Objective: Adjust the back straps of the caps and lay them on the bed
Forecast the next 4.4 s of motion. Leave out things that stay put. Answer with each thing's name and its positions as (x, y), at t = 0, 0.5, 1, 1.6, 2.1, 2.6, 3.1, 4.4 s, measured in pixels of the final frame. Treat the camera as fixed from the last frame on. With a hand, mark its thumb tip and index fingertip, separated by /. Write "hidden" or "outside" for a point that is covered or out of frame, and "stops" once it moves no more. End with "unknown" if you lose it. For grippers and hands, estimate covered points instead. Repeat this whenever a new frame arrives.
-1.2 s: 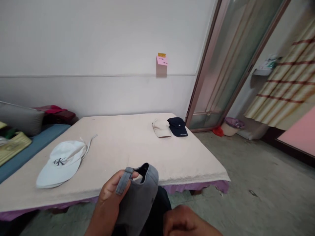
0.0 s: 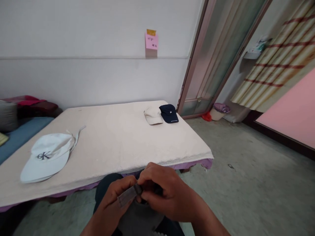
left hand: (138, 189)/(137, 201) (138, 194)/(136, 206) (136, 193)/(135, 203) (136, 191)/(139, 203) (134, 185)/(134, 195) (132, 183)/(134, 193) (135, 181)/(132, 193) (135, 183)/(132, 197)
right hand: (146, 193)/(140, 188) (149, 199)/(148, 197) (147, 188)/(142, 189) (145, 189)/(146, 182) (142, 185)/(139, 186) (143, 180)/(140, 184) (141, 185)/(137, 186) (145, 181)/(143, 186)

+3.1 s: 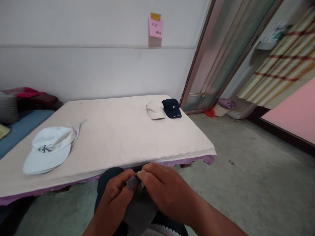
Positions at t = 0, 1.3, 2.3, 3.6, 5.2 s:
gray Always cap: (140, 208) (140, 211) (141, 205) (141, 192) (128, 167)
left hand: (137, 179)/(135, 191) (137, 181)/(134, 195) (134, 183)/(137, 193) (118, 163)/(127, 164) (114, 183)/(115, 179)
right hand: (144, 183)/(140, 184) (148, 179)/(147, 184) (147, 169)/(141, 173) (154, 177)/(145, 171) (142, 148)/(140, 146)

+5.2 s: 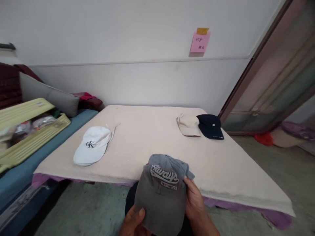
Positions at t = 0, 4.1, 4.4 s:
gray Always cap: (163, 191) (99, 143) (99, 143)
beige cap: (188, 125) (179, 191) (182, 219)
left hand: (146, 207)/(147, 201) (149, 166)/(145, 154) (154, 190)/(152, 178)

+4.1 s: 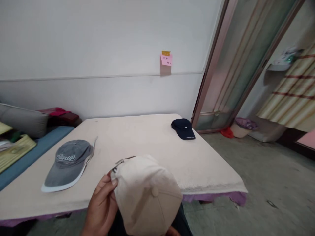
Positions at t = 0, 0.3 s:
beige cap: (148, 195) (151, 221)
left hand: (119, 178)/(117, 166) (117, 199)/(119, 188)

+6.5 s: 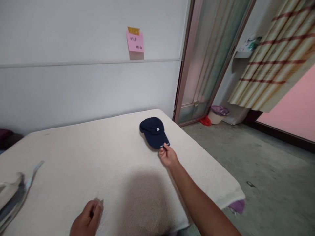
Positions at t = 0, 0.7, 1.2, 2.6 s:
navy cap: (154, 132) outside hidden hidden
left hand: (103, 204)/(100, 210) outside unknown

